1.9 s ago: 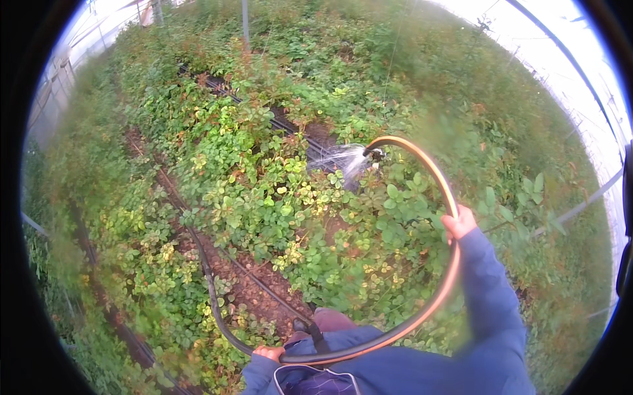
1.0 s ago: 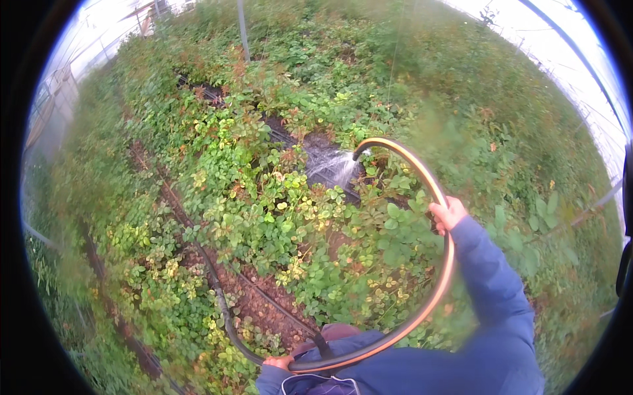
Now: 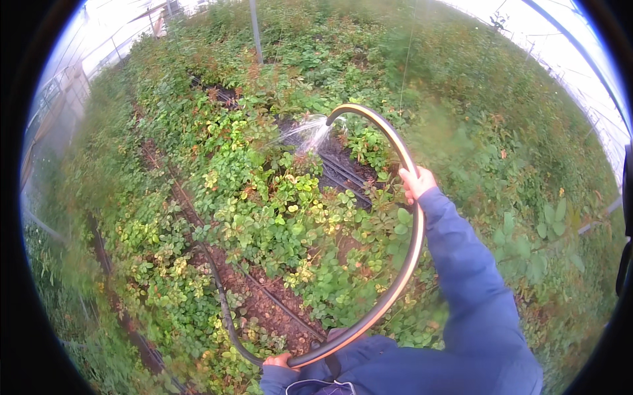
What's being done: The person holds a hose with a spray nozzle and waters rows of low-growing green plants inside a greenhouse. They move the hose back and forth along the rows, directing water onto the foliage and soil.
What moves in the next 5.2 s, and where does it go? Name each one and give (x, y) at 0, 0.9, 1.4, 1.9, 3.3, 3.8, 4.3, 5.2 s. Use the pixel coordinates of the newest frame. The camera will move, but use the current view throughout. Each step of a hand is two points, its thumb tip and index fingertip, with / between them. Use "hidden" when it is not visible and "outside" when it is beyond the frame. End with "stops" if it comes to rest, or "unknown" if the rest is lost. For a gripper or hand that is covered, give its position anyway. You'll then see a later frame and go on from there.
black garden hose with orange stripe: (403, 278) (451, 348) (453, 386) (475, 371) (501, 390) (521, 365) (539, 351) outside
left hand: (296, 363)/(290, 359) (307, 388)/(301, 379) outside outside outside outside outside outside
right hand: (402, 170)/(403, 176) (477, 256)/(479, 258) (498, 302)/(498, 303) (508, 284)/(506, 285) (539, 317)/(538, 314) (546, 293)/(544, 290) (556, 287)/(554, 283) (567, 367)/(568, 362)

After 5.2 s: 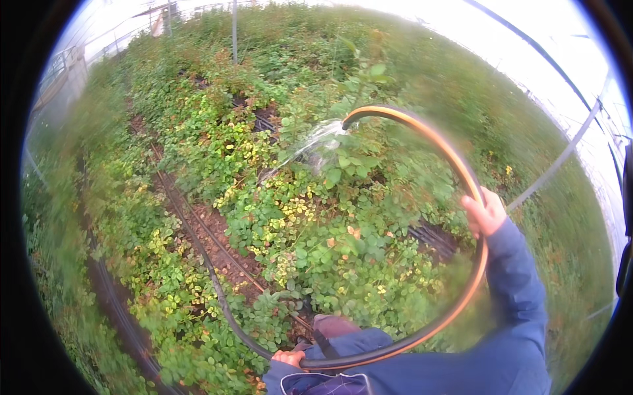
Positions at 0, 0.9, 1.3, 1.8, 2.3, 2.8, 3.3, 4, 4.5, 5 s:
black garden hose with orange stripe: (462, 301) (472, 278) (478, 285) (460, 286) (454, 275) (461, 290) (469, 319) (477, 344) (483, 349) (495, 334)
right hand: (466, 199)/(467, 198) (471, 204)/(470, 209) (475, 213)/(473, 217) (468, 202)/(467, 205) (455, 190)/(453, 192) (467, 204)/(462, 204) (483, 232)/(478, 232) (502, 266)/(498, 266) (507, 276)/(504, 277) (510, 266)/(506, 269)

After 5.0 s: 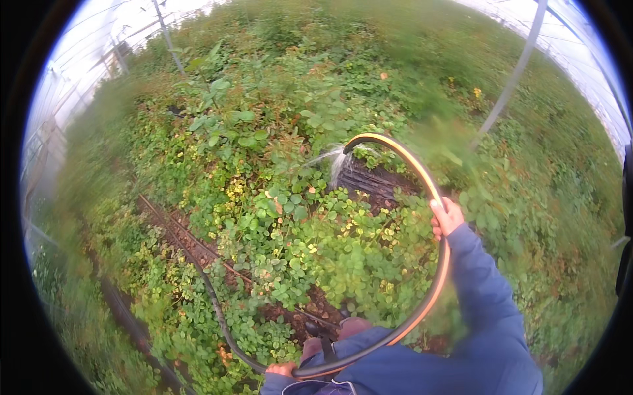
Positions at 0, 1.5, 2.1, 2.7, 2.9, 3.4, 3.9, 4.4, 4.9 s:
black garden hose with orange stripe: (428, 303) (423, 284) (449, 309) (469, 321) (470, 305) (496, 291) (511, 311) (513, 309) (520, 280)
left hand: (305, 378)/(295, 369) (321, 377)/(315, 370) (333, 372)/(327, 365) outside/(338, 389) (356, 394)/(350, 387) (390, 389)/(384, 385) outside/(391, 392) outside (433, 382)/(428, 382)
right hand: (433, 201)/(433, 205) (411, 187)/(415, 187) (455, 233)/(459, 232) (481, 236)/(481, 233) (474, 217)/(471, 215) (488, 210)/(486, 210) (512, 235)/(511, 232) (512, 235)/(508, 233) (504, 204)/(501, 203)

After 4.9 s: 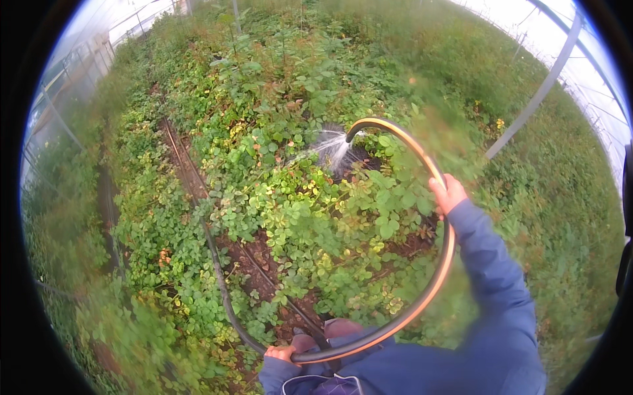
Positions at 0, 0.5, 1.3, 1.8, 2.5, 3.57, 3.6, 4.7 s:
black garden hose with orange stripe: (434, 286) (468, 312) (501, 392) (509, 363) (512, 329) (510, 361) (510, 364) (509, 345)
left hand: (299, 357)/(293, 353) (318, 368)/(316, 364) outside outside outside outside outside outside
right hand: (432, 180)/(435, 184) (478, 194)/(483, 200) (554, 297)/(551, 296) (539, 279)/(536, 276) (526, 243)/(521, 241) (537, 281)/(534, 276) (538, 284)/(534, 279) (526, 262)/(522, 262)

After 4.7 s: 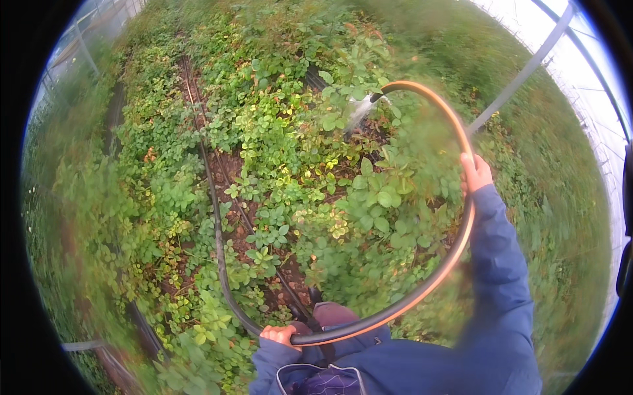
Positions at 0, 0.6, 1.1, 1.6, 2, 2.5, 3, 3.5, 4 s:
black garden hose with orange stripe: (449, 263) (467, 267) (451, 273) (463, 316) (471, 375) (479, 387) (492, 311) (491, 307) (482, 368)
left hand: (300, 336)/(293, 334) (307, 342)/(305, 334) (294, 349)/(289, 343) (288, 359)/(286, 351) (295, 375)/(294, 367) (317, 383)/(318, 373) (329, 365)/(328, 360) (336, 361)/(338, 354) (329, 385)/(330, 380)
right hand: (463, 153)/(464, 162) (469, 170)/(469, 176) (458, 174)/(458, 180) (491, 209)/(491, 215) (532, 277)/(528, 280) (536, 302)/(533, 307) (516, 220)/(513, 227) (511, 216)/(508, 219) (524, 293)/(520, 293)

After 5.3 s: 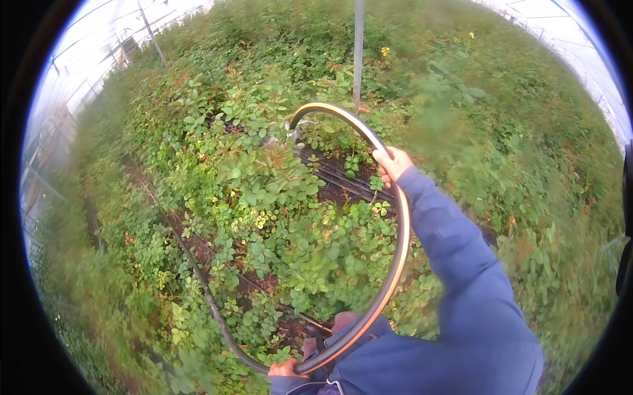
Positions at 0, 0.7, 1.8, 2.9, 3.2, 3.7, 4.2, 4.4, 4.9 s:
black garden hose with orange stripe: (396, 269) (409, 261) (452, 341) (469, 316) (476, 303) (491, 318) (494, 338) (496, 343) (495, 357)
left hand: (309, 364)/(294, 365) (317, 363)/(308, 363) (315, 382)/(310, 378) outside outside/(371, 394) (370, 389)/(367, 386) (361, 379)/(360, 379) (353, 371)/(332, 362) (313, 388)/(320, 379)
right hand: (376, 153)/(376, 156) (389, 153)/(388, 156) (474, 257)/(477, 252) (465, 231)/(464, 223) (466, 219)/(465, 213) (497, 244)/(497, 238) (510, 275)/(512, 265) (516, 284)/(517, 273) (521, 309)/(524, 301)

